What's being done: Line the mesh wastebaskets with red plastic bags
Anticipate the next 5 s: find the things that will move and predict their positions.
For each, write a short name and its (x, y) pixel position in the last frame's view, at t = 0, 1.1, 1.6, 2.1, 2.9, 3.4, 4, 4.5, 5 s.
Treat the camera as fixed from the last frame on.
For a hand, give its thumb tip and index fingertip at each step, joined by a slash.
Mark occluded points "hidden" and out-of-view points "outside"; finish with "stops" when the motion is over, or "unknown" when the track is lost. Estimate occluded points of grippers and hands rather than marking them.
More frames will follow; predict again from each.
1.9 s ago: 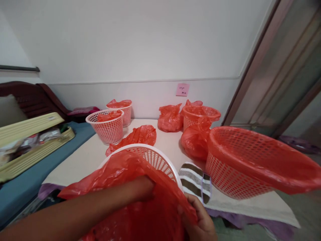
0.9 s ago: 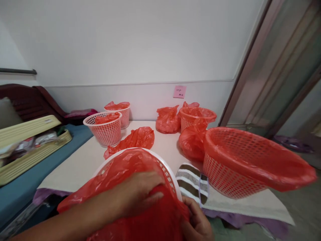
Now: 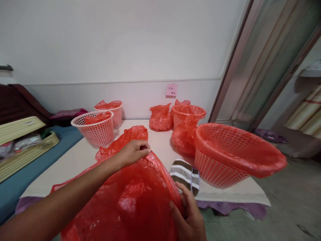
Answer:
white mesh wastebasket: (128, 204) (130, 190) (133, 187) (132, 186) (137, 187) (135, 190) (131, 190) (131, 189) (135, 185)
red plastic liner bag: (125, 201) (128, 185) (131, 182) (130, 181) (135, 183) (135, 184) (128, 188) (128, 187) (133, 180)
left hand: (151, 151)/(149, 154) (132, 140)/(128, 144) (130, 141)/(128, 145) (132, 139)/(128, 142) (133, 136)/(128, 141) (134, 137)/(129, 141) (118, 140)/(117, 147) (113, 151)/(112, 157) (96, 157)/(102, 165)
right hand: (172, 199)/(175, 185) (161, 152)/(162, 146) (162, 147)/(160, 152) (159, 147)/(158, 142) (157, 144)/(159, 147) (163, 140)/(160, 140) (143, 146)/(144, 147) (143, 147)/(145, 148) (149, 143)/(151, 145)

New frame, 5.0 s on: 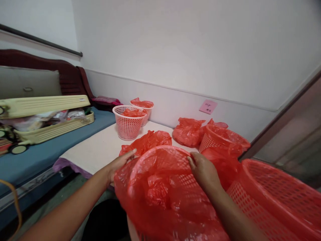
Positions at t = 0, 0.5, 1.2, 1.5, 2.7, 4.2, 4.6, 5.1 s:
white mesh wastebasket: (171, 197) (172, 178) (171, 172) (168, 173) (172, 172) stops
red plastic liner bag: (168, 191) (173, 168) (173, 160) (172, 161) (175, 159) stops
left hand: (139, 151)/(142, 161) (138, 154)/(140, 151) (135, 155)/(133, 149) (134, 164)/(134, 157) (167, 179)/(169, 181) (157, 163)/(158, 164) (160, 167)/(170, 164) (166, 174)/(173, 172)
right hand: (189, 157)/(190, 160) (189, 146)/(190, 150) (200, 151)/(198, 153) (208, 162)/(201, 164) (211, 193)/(212, 184) (210, 195)/(206, 183) (209, 194)/(205, 187) (214, 194)/(206, 185)

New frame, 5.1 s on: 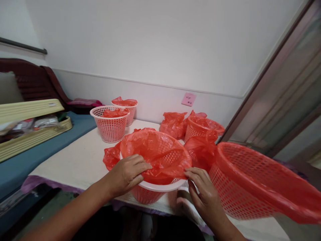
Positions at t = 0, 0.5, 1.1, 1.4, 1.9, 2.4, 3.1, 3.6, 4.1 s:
left hand: (144, 172)/(152, 169) (148, 172)/(162, 166) (153, 176)/(162, 175) (156, 172)/(163, 170) (161, 179)/(168, 177) (158, 180)/(165, 180) (138, 184)/(149, 179) (132, 182)/(143, 178) (121, 178)/(124, 176)
right hand: (192, 181)/(184, 175) (189, 179)/(184, 175) (195, 172)/(192, 168) (193, 180)/(190, 176) (185, 173)/(182, 172) (189, 189)/(186, 188) (181, 197)/(175, 195) (175, 186)/(168, 179) (174, 187)/(167, 181)

